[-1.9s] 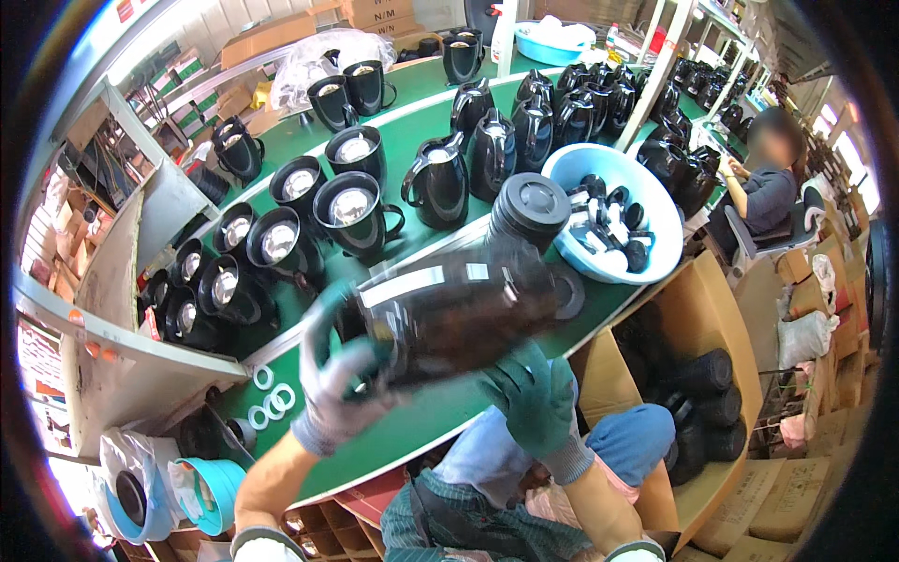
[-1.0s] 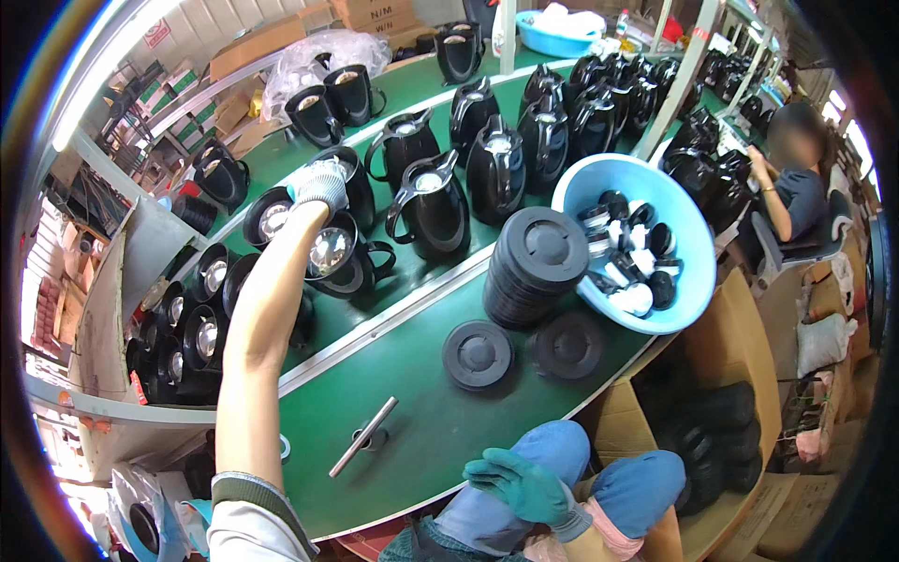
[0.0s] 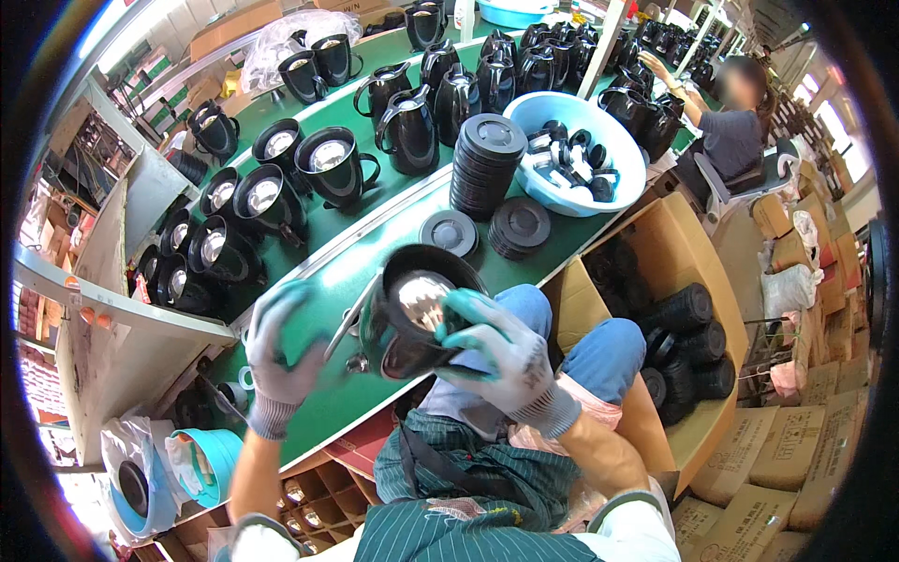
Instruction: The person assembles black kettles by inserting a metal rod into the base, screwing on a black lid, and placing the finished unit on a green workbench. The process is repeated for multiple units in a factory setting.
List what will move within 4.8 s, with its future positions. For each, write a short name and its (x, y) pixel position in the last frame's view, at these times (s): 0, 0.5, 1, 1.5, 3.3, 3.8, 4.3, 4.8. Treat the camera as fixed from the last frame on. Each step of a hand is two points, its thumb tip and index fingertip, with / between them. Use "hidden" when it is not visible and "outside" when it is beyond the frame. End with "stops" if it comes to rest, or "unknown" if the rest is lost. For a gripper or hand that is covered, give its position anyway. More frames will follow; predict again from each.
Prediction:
black kettle: (417, 312) (362, 357) (364, 363) (402, 373) (485, 367) (495, 374) (521, 353) (481, 377)
round black lid: (448, 233) (448, 233) (432, 236) (446, 362) (579, 376) (587, 375) (615, 345) (566, 383)
left hand: (336, 347)/(322, 299) (353, 366)/(370, 354) (379, 386)/(377, 359) (409, 400)/(424, 367) (421, 333)/(416, 312) (432, 341)/(430, 315) (448, 357)/(476, 323) (457, 342)/(454, 324)
right hand: (446, 371)/(458, 336) (412, 366)/(410, 341) (412, 270)/(437, 219) (458, 443)/(430, 347) (582, 398)/(604, 328) (592, 382)/(580, 328) (624, 335)/(592, 302) (540, 457)/(556, 386)

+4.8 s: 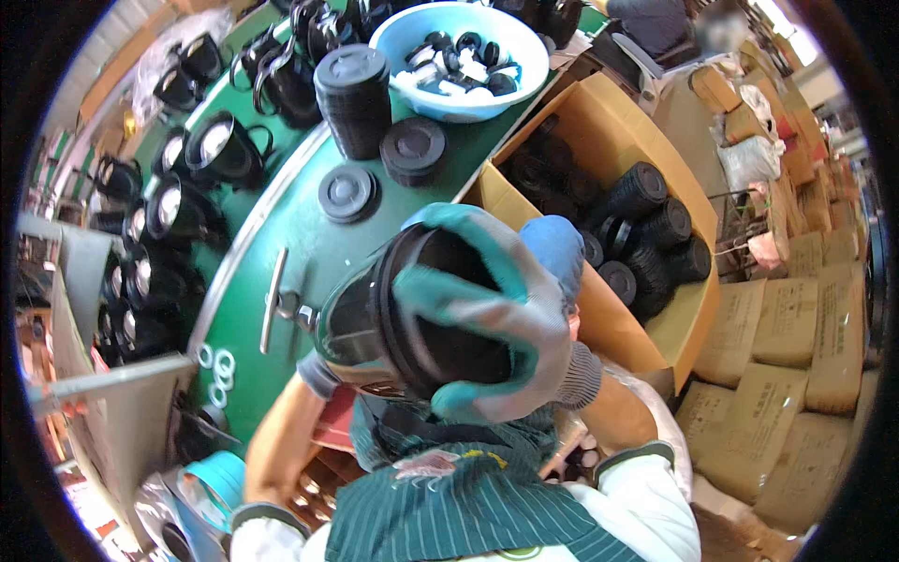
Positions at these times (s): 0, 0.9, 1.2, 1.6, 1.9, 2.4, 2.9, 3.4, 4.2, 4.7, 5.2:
black kettle: (382, 320) (400, 309) (380, 309) (406, 312) (506, 291) (523, 324) (449, 366) stops
round black lid: (447, 312) (504, 284) (473, 292) (509, 297) (496, 309) (473, 329) (450, 348) stops
metal T-handle wrench: (278, 301) (278, 301) (278, 301) (278, 301) (278, 301) (278, 301) (319, 253) (462, 281) (475, 269) (416, 240) (446, 341)
left hand: (363, 286)/(358, 267) (340, 302)/(320, 267) (320, 294)/(320, 270) (343, 300)/(339, 260) (429, 384)/(449, 241) (401, 397)/(415, 319) (322, 278)/(307, 253) (439, 348)/(412, 278) (437, 259)/(459, 253) (542, 258)/(548, 275) (465, 303)/(423, 286)
right hand: (444, 409)/(421, 321) (503, 260)/(470, 211) (482, 348)/(474, 231) (515, 265)/(493, 239) (555, 272)/(522, 253) (579, 274)/(539, 240) (520, 279)/(497, 244) (461, 246)/(428, 236) (520, 374)/(508, 374) (401, 422)/(419, 416) (543, 283)/(478, 283)

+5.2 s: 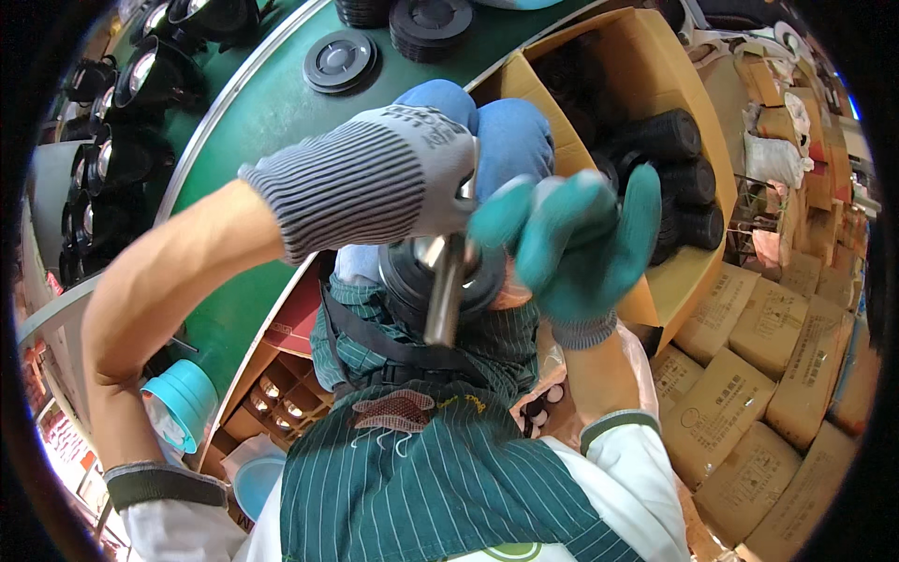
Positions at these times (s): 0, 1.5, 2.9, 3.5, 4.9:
black kettle: (435, 295) (435, 295) (434, 286) (408, 352) (410, 343)
round black lid: (438, 274) (438, 274) (440, 261) (412, 374) (407, 351)
metal T-handle wrench: (447, 274) (463, 249) (278, 132) (231, 200) (237, 220)
left hand: (471, 211)/(417, 181) (443, 289)/(431, 213) (291, 152)/(281, 144) (254, 223)/(228, 188) (360, 308)/(379, 259)
right hand: (594, 209)/(499, 188) (549, 174)/(541, 219) (432, 332)/(465, 229) (447, 405)/(435, 370) (511, 369)/(491, 283)

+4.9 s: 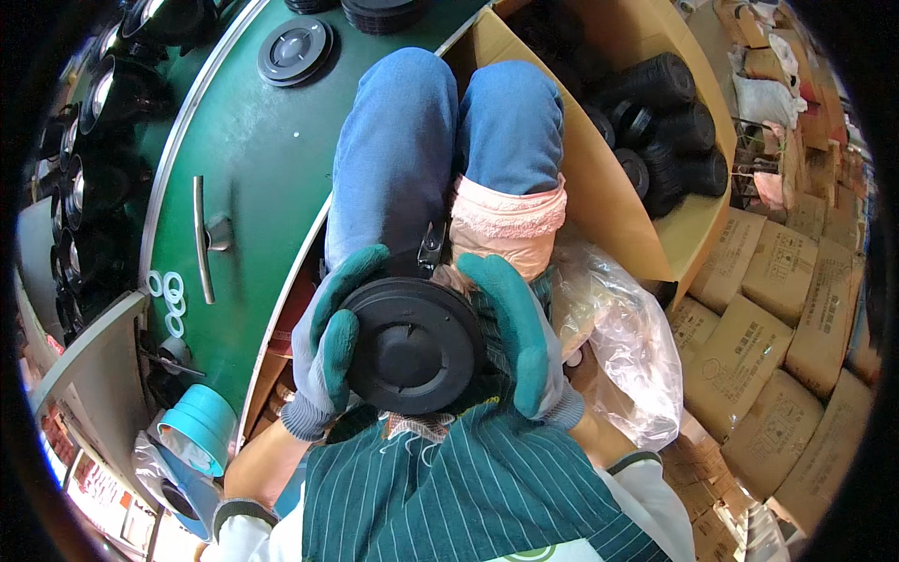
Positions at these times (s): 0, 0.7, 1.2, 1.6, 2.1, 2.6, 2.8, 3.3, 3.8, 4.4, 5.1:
black kettle: (412, 337) (411, 304) (382, 310) (431, 260) (415, 274) (425, 284) (425, 284) (425, 284) (425, 284) (437, 265) (466, 208)
round black lid: (409, 347) (411, 304) (378, 316) (441, 231) (428, 247) (430, 267) (430, 267) (430, 267) (430, 267) (440, 229) (604, 169)
metal T-handle wrench: (207, 239) (207, 239) (207, 239) (197, 213) (473, 170) (470, 211) (498, 237) (467, 248) (451, 215) (224, 142) (199, 218)
left hand: (346, 313)/(362, 254) (350, 269)/(369, 233) (275, 261)/(276, 214) (213, 220)/(179, 207) (403, 239)/(415, 131) (448, 270)/(423, 189) (450, 231)/(436, 206) (432, 241)/(427, 202) (433, 238)/(444, 179) (235, 158)/(232, 153) (303, 287)/(252, 231)
right hand: (522, 358)/(489, 261) (442, 310)/(495, 224) (418, 316)/(458, 240) (536, 239)/(541, 191) (552, 236)/(532, 179) (500, 142)/(438, 112) (567, 179)/(520, 173) (563, 305)/(536, 319) (506, 376)/(514, 322) (461, 326)/(513, 188) (557, 297)/(575, 182)

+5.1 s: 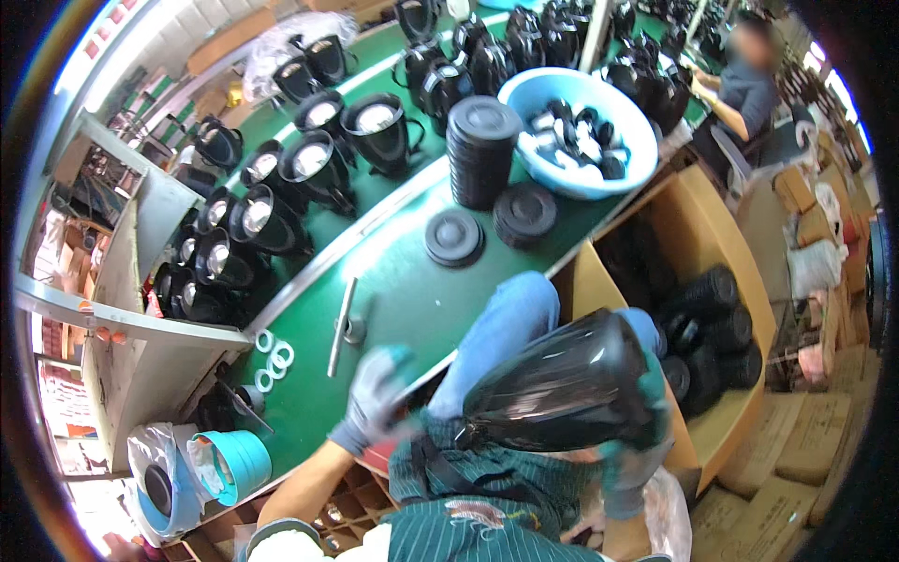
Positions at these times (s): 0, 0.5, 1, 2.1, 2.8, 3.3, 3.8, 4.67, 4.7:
black kettle: (555, 391) (350, 85) (375, 90) (385, 92) stops
black kettle: (379, 133) (379, 133) (379, 133) (414, 305) (402, 356) (406, 366) (424, 376) (452, 364) (444, 362)
round black lid: (635, 377) (405, 72) hidden hidden hidden hidden hidden hidden hidden
round black lid: (454, 237) (454, 237) (454, 237) (454, 237) (452, 235) (437, 285) (490, 372) (542, 365) (532, 363)
left hand: (420, 411)/(409, 361) (343, 140)/(311, 109) (370, 82)/(357, 70) (352, 346)/(343, 304) (406, 387)/(406, 361) (407, 390)/(413, 369) (401, 380)/(413, 355) (398, 336)/(401, 317) (389, 337)/(400, 322)
right hand: (591, 445)/(615, 384) (526, 302)/(486, 302) (527, 324)/(480, 325) (448, 360)/(447, 321) (434, 273)/(442, 230) (429, 321)/(429, 241) (493, 433)/(488, 335) (536, 421)/(574, 317) (533, 429)/(571, 323)

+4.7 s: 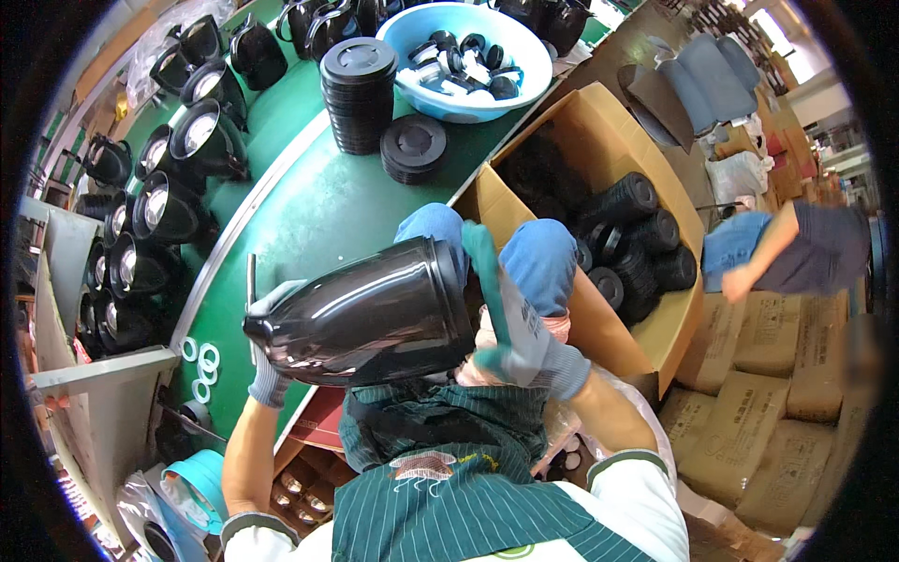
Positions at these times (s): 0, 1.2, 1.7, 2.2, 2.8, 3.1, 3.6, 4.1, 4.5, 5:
black kettle: (362, 318) (375, 316) (447, 306) (538, 326) (449, 354) (447, 363) stops
round black lid: (452, 298) (466, 306) (539, 296) (504, 312) (452, 334) (450, 349) stops
metal T-handle wrench: (253, 281) (253, 281) (253, 281) (253, 281) (269, 290) (474, 309) (457, 301) (461, 312) (478, 325) (458, 311)
left hand: (298, 304)/(305, 286) (301, 300)/(320, 282) (407, 308)/(415, 254) (500, 412)/(519, 305) (276, 300)/(256, 285) (439, 342)/(450, 285) (456, 350)/(432, 301) (461, 354)/(426, 286) (431, 277)/(438, 249) (499, 275)/(503, 262)
right hand: (465, 364)/(478, 242) (475, 387)/(484, 261) (537, 287)/(523, 255) (578, 266)/(546, 245) (466, 364)/(464, 265) (563, 293)/(507, 250) (434, 242)/(397, 241) (430, 264)/(404, 250) (549, 320)/(523, 350) (492, 441)/(496, 413)

